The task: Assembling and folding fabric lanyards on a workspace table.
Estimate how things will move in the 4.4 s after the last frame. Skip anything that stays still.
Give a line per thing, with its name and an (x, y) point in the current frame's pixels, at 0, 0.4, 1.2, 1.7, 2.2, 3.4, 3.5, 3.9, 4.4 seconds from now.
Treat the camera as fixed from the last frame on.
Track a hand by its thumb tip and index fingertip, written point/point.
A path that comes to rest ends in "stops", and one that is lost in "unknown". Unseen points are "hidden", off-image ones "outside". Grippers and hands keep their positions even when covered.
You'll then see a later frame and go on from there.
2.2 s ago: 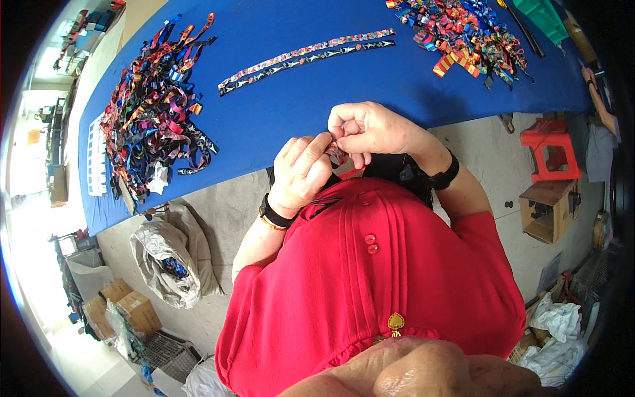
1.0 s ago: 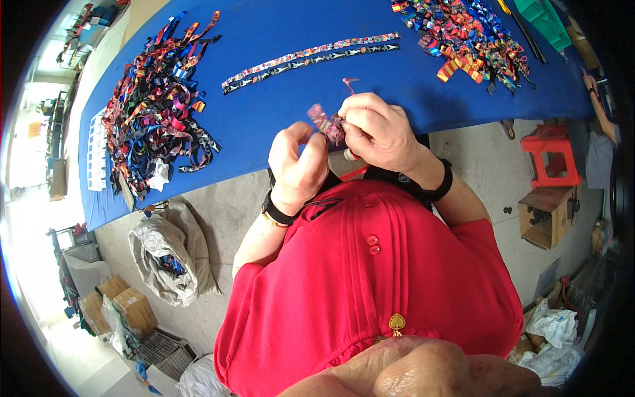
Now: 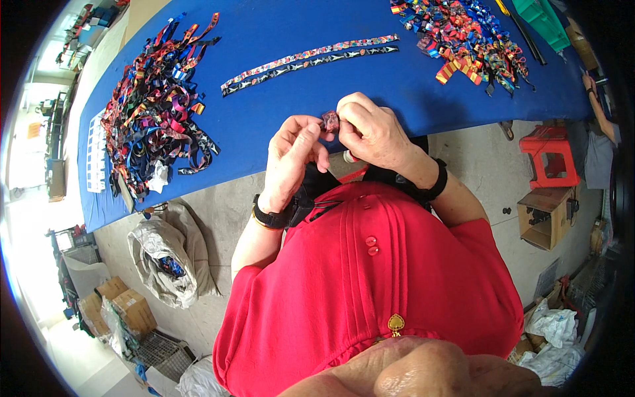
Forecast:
pink patterned ribbon: (329, 122) (325, 127) (329, 139) (329, 165) (341, 169) (325, 151) stops
left hand: (320, 131)/(319, 125) (315, 135)/(320, 117) (317, 138)/(330, 128) (326, 141)/(328, 139) (336, 153)/(333, 152) (318, 133)/(316, 136) (318, 132)/(316, 136) (320, 134)/(317, 136) (325, 143)/(322, 142)
right hand: (346, 122)/(345, 118) (344, 127)/(343, 123) (341, 132)/(343, 127) (337, 141)/(342, 133) (341, 153)/(345, 147) (327, 135)/(330, 140) (328, 135)/(330, 140) (329, 140)/(330, 141) (328, 150)/(339, 143)

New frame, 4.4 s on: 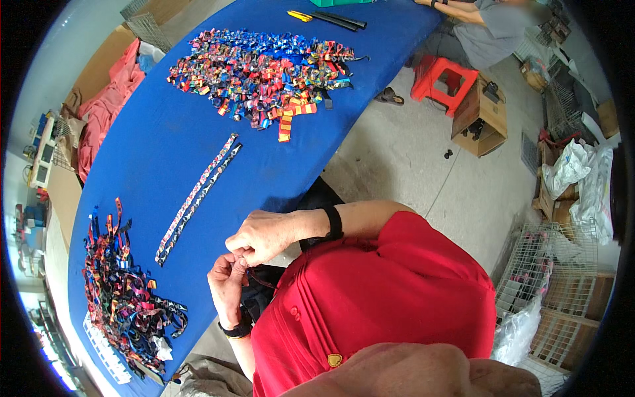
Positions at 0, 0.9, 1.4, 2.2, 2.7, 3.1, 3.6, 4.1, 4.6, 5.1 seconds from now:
pink patterned ribbon: (244, 263) (250, 266) (247, 259) (253, 260) (251, 252) (250, 249) (251, 247) (247, 246) (245, 241) (240, 241)
left hand: (242, 258)/(242, 257) (240, 258)/(244, 260) (238, 255)/(240, 256) (242, 252)/(245, 253) (244, 249)/(249, 249) (243, 247)/(248, 247) (245, 246)/(250, 248) (243, 246)/(247, 245) (229, 247)/(238, 243) (226, 249)/(230, 250)
right hand: (246, 262)/(249, 252) (247, 260)/(249, 251) (243, 252)/(244, 243) (247, 248)/(246, 246) (245, 239)/(244, 236) (247, 236)/(243, 234) (247, 235)/(245, 234) (245, 244)/(243, 240) (243, 231)/(241, 228) (241, 231)/(241, 231)

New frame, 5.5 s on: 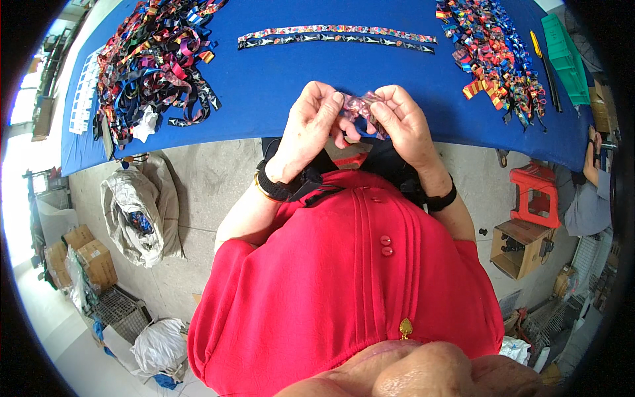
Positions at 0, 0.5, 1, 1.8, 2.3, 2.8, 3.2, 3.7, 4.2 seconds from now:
left hand: (336, 94)/(338, 100) (339, 99)/(338, 104) (341, 101)/(340, 108) (360, 118)/(355, 117) (359, 115)/(353, 116) (336, 104)/(344, 104) (339, 105)/(343, 107) (330, 101)/(333, 101) (328, 95)/(329, 95)

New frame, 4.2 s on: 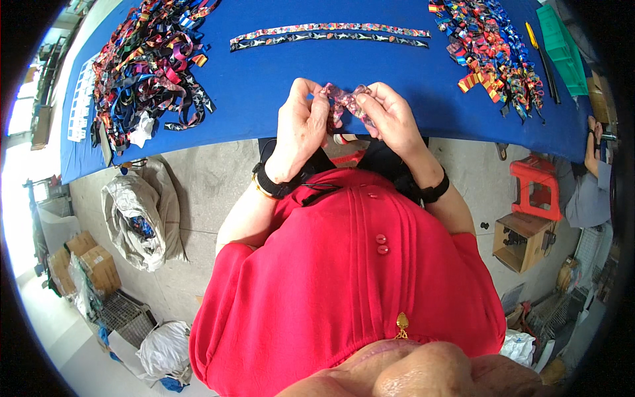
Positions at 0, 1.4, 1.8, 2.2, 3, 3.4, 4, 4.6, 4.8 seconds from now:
pink patterned ribbon: (346, 101) (332, 88) (325, 90) (324, 91) (323, 92) (328, 82) (332, 88) (333, 90) (337, 90)
left hand: (323, 93)/(324, 94) (317, 108)/(316, 102) (309, 96)/(306, 89) (314, 85)/(310, 74) (308, 82)/(309, 77) (318, 108)/(327, 86) (313, 115)/(324, 87) (313, 123)/(327, 88) (318, 120)/(330, 86)
right hand: (359, 96)/(358, 104) (363, 101)/(355, 89) (348, 103)/(335, 88) (348, 104)/(334, 89) (349, 106)/(330, 90) (348, 107)/(332, 91) (365, 109)/(365, 106) (349, 85)/(352, 77) (340, 84)/(349, 83)

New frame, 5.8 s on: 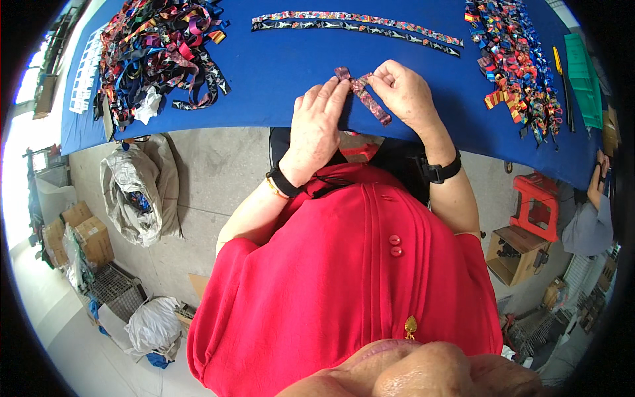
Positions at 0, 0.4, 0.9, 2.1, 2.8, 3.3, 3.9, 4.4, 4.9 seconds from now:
pink patterned ribbon: (357, 86) (355, 87) (346, 84) stops
left hand: (327, 116)/(346, 84) (301, 93)/(305, 79) (334, 71)/(332, 64) (332, 68)/(326, 66) (322, 71)/(323, 70) (263, 93)/(246, 80) (260, 92)/(248, 74) (260, 98)/(251, 75) (262, 98)/(251, 75)
right hand: (371, 79)/(378, 80) (374, 73)/(380, 75) (351, 82)/(378, 71) (345, 84)/(372, 68) (367, 78)/(382, 71) (446, 103)/(454, 92) (453, 105)/(455, 93) stops

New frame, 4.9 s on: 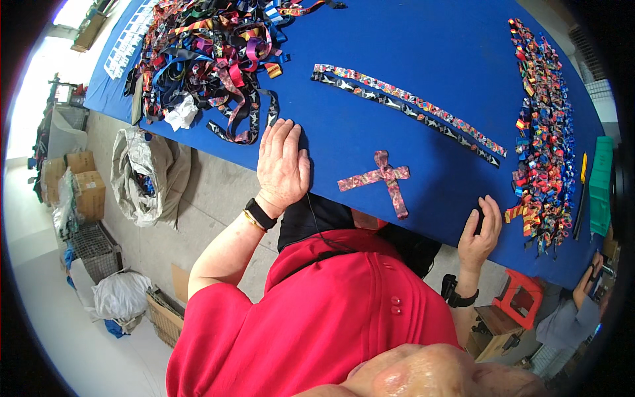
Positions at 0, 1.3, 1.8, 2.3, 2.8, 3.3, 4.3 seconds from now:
left hand: (301, 153)/(297, 126) (305, 147)/(300, 122) (308, 149)/(304, 123) (307, 147)/(303, 123) (304, 146)/(302, 123) (359, 191)/(376, 169) (374, 193)/(389, 168)
right hand: (478, 211)/(483, 199) (483, 209)/(487, 199) (485, 211)/(488, 200) (484, 211)/(487, 200) (482, 207)/(487, 198) (447, 192)/(456, 181) (407, 172)/(410, 167)

